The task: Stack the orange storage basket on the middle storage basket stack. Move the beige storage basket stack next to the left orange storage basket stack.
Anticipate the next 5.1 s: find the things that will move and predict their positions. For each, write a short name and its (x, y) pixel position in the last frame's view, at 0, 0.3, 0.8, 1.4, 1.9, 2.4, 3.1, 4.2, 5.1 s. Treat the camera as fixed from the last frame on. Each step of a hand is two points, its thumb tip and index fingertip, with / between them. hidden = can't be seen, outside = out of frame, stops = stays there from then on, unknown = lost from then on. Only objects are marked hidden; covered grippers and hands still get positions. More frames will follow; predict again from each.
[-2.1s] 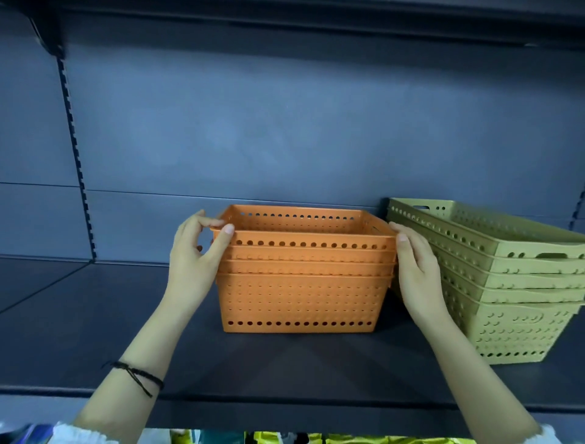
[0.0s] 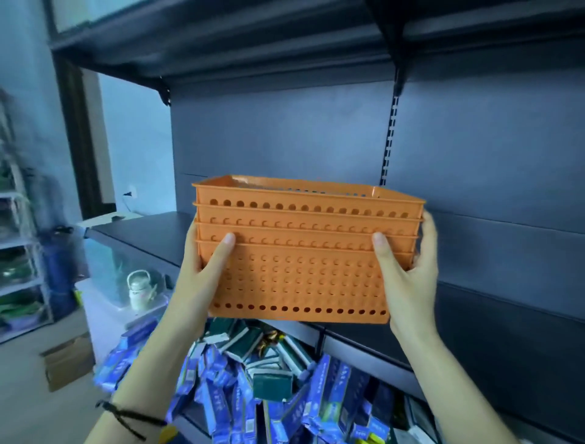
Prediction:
stack of orange perforated baskets: (305, 253) (262, 237) (211, 220) (197, 216) (197, 213) (209, 210) (197, 204) stops

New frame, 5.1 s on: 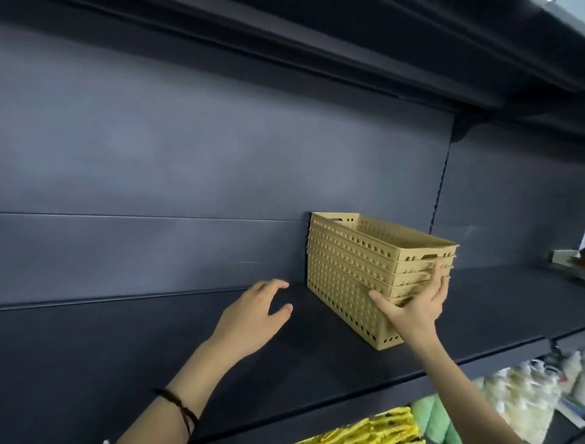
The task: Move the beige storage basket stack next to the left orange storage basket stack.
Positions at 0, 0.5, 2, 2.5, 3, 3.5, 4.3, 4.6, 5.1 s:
stack of beige perforated baskets: (377, 275) (403, 289) (325, 297) (304, 295) (17, 306) hidden hidden hidden hidden
left hand: (293, 300)/(291, 277) (374, 252)/(354, 223) (292, 304)/(224, 241) (225, 267)/(185, 227) outside unknown
right hand: (365, 289)/(433, 266) (390, 300)/(415, 274) (351, 258)/(364, 239) (336, 264)/(336, 244) (200, 232)/(226, 201) outside outside outside outside

